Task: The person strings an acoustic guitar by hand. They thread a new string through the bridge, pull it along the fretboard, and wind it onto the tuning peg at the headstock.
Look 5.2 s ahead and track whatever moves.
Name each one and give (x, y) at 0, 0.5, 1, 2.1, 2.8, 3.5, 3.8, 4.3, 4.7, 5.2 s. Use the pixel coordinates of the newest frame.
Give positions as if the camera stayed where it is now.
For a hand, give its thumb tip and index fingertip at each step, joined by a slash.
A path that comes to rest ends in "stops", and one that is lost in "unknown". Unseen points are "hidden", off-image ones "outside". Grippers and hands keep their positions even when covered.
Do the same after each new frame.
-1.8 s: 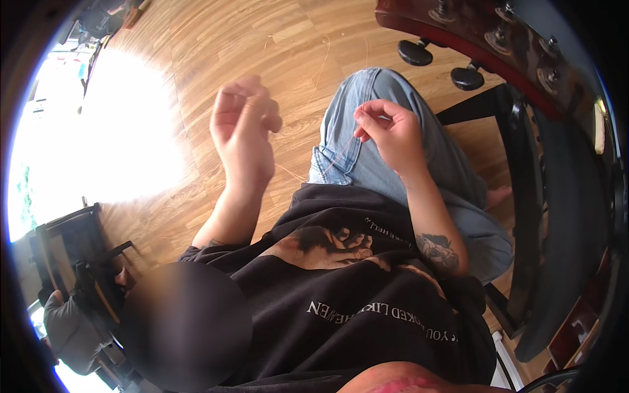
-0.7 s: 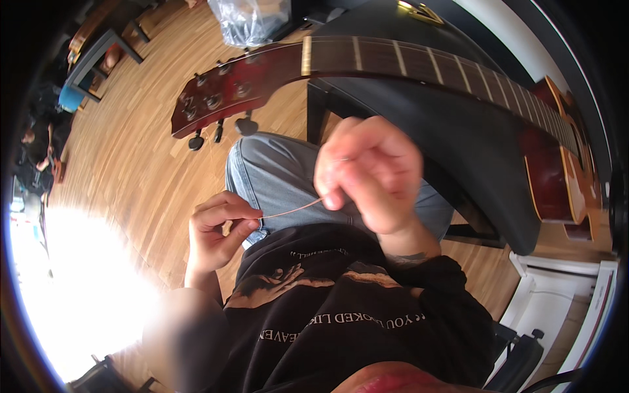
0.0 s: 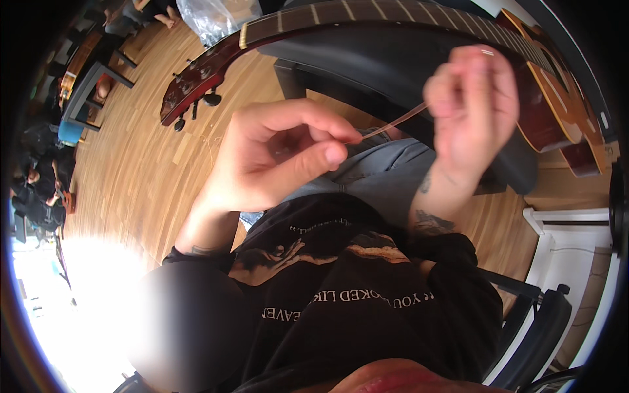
bronze guitar string: (378, 131) (420, 136) (397, 130) (374, 101) (424, 170) (387, 136) (434, 166) (453, 62) outside outside
left hand: (333, 154)/(344, 140) (399, 136)/(401, 131) (371, 137)/(375, 130) (311, 117)/(328, 126) (399, 170)/(414, 155) (378, 129)/(379, 103) (423, 123)/(429, 97) (418, 70)/(425, 59) (299, 26)/(334, 11) (286, 6)/outside
right hand: (480, 63)/(469, 50) (465, 155)/(453, 104) (437, 128)/(436, 112) (509, 103)/(492, 83) (320, 192)/(326, 171) (350, 166)/(350, 165) (310, 201)/(309, 194) (376, 139)/(377, 120) (485, 70)/(486, 45) (427, 1)/outside

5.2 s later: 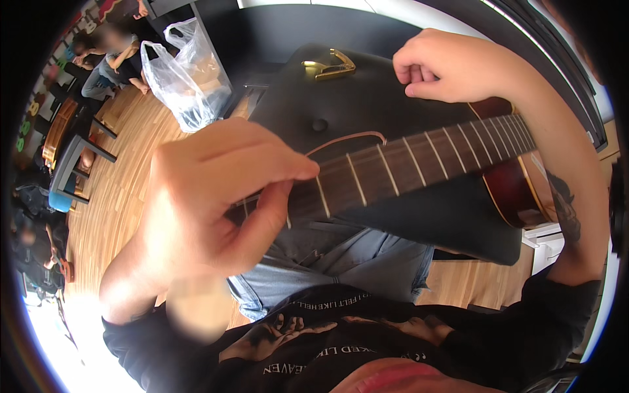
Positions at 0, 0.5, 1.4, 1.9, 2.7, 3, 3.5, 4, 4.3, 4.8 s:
bronze guitar string: (329, 143) (338, 162) (332, 151) (349, 135) (513, 195) (527, 237) (537, 250) (529, 250) (522, 249) (540, 238)
acoustic guitar: (501, 140) (501, 140) (501, 140) (501, 140) (501, 140) (501, 140) (501, 140) (529, 133) (529, 129) (519, 139)
black bridge pin: hidden hidden (362, 71) (412, 92) (541, 196) (545, 218) (565, 206) (555, 195) (540, 190) (538, 183)
gold capo: (330, 67) (333, 72) (383, 84) stops
left hand: (257, 180)/(296, 168) (290, 206)/(314, 182) (284, 202)/(305, 176) (325, 249)/(327, 158) (449, 214)/(488, 209) (490, 264)/(515, 257) (523, 258)/(540, 244) (467, 145)/(489, 108) (459, 132)/(464, 124) (431, 139)/(460, 111)
right hand: (417, 89)/(419, 81) (362, 76)/(351, 66) (376, 70)/(376, 65) (363, 52)/(368, 53) (533, 206)/(536, 186) (536, 223)/(548, 207) (551, 218)/(559, 209) (544, 205)/(550, 200) (533, 204)/(538, 197) (539, 200)/(538, 197)

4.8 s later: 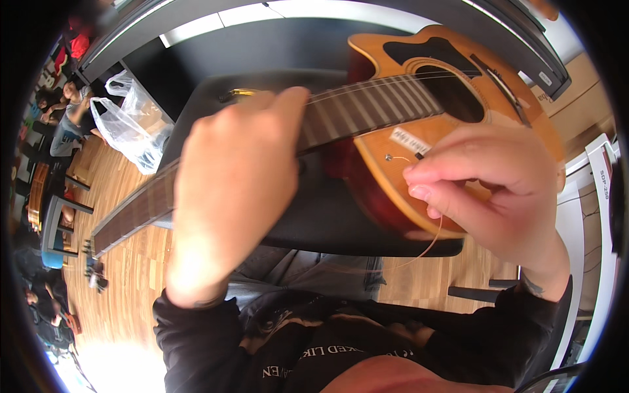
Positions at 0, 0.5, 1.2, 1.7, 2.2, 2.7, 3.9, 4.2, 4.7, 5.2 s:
bronze guitar string: (436, 234) (399, 357) (501, 99) (467, 149) (427, 196) (414, 191) (363, 202) (372, 207) (364, 204) (368, 209)
acoustic guitar: (428, 103) (335, 161) (418, 183) stops
black bridge pin: (420, 156) hidden hidden hidden hidden (521, 111) (504, 94) (504, 105) (498, 101) (498, 105)
left hand: (275, 147)/(298, 105) (165, 190)/(184, 133) (405, 79)/(460, 73) (514, 112)/(530, 101) (478, 96)/(482, 95) (472, 106)/(479, 99) (478, 92)/(466, 83) (472, 90)/(473, 90) (468, 90)/(472, 89) (474, 88)/(480, 89)
right hand: (430, 179)/(418, 177) (440, 173)/(433, 148) (515, 101)/(510, 93) (522, 114)/(512, 104) (525, 123)/(513, 122) (523, 119)/(525, 128) (498, 108)/(495, 113) (498, 108)/(495, 114) (515, 109)/(504, 106) (509, 106)/(501, 100)

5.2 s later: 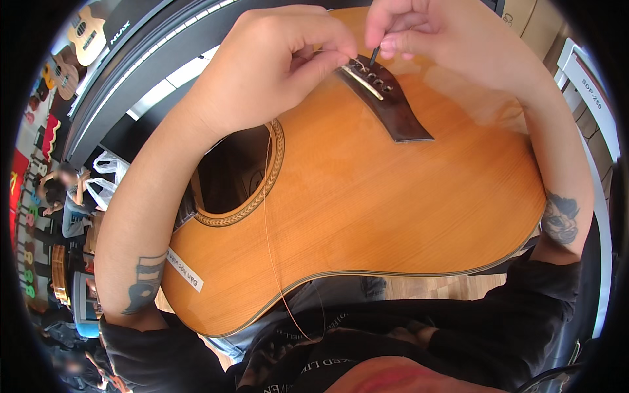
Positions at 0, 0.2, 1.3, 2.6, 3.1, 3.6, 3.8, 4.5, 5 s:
bronze guitar string: (267, 226) (261, 222) (244, 230) (241, 234) (246, 236) (242, 236) (226, 221) (228, 228) (228, 225)
black bridge pin: (374, 55) (367, 44) (361, 53) (360, 60) (363, 63) (363, 68) (361, 63) stops
left hand: (339, 55)/(347, 52) (335, 46)/(344, 41) (333, 66)/(348, 56) (342, 63)/(348, 52) (345, 67)/(351, 56) (336, 72)/(346, 60) (319, 79)/(330, 69) stops
right hand: (387, 48)/(375, 48) (384, 42)/(372, 40) (371, 53)/(367, 47) (374, 62)/(381, 65) (377, 66)/(377, 69) (379, 74)/(378, 73) (381, 64)/(373, 60) (380, 74)/(369, 67) (367, 61)/(354, 60)

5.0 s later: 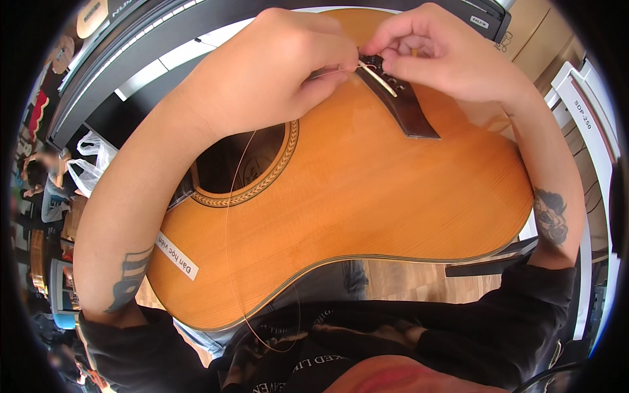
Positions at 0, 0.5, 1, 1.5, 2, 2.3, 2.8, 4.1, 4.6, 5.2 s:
bronze guitar string: (228, 216) (227, 222) (223, 221) (287, 82) (212, 173) (139, 242) (111, 264) (135, 243) (138, 238) (127, 303)
acoustic guitar: (310, 172) (310, 172) (310, 172) (310, 172) (310, 172) (310, 172) (310, 172) (282, 131) (315, 94) (275, 141)
left hand: (338, 74)/(346, 69) (339, 79)/(348, 73) (316, 84)/(340, 61) (257, 117)/(276, 104) (156, 211)/(181, 186) (117, 260)/(123, 248) (97, 282)/(96, 277) (100, 279)/(93, 265) (120, 260)/(111, 246) (147, 262)/(138, 256)
right hand: (382, 66)/(368, 63) (382, 72)/(376, 72) (382, 65)/(373, 64) (417, 96)/(366, 58) (218, 350)/(186, 339) (142, 333)/(120, 319) (133, 260)/(95, 237) (142, 236)/(120, 224) (196, 195)/(161, 173) (237, 193)/(202, 159)

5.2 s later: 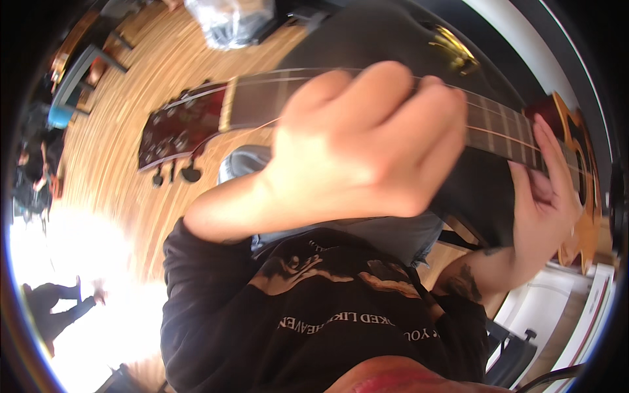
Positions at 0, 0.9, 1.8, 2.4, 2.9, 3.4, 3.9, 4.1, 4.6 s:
bronze guitar string: (265, 125) (156, 140) (162, 112) (153, 106) (143, 110) (149, 101) (165, 107) (163, 104) (161, 101)
acoustic guitar: (516, 138) (231, 101) (196, 128) stops
left hand: (403, 113)/(427, 104) (145, 128)/(134, 110) (152, 128)/(154, 110) (149, 114)/(152, 94) (140, 111)/(142, 109) (151, 109)/(149, 106) (168, 111)/(163, 102) (169, 109)/(166, 99) (158, 111)/(158, 107)
right hand: (519, 164)/(535, 125) (178, 137)/(194, 138) (163, 96)/(165, 98) (142, 102)/(139, 100) (152, 95)/(152, 91) (139, 102)/(139, 98) (156, 107)/(160, 99) (151, 106)/(150, 106) (167, 101)/(162, 102)

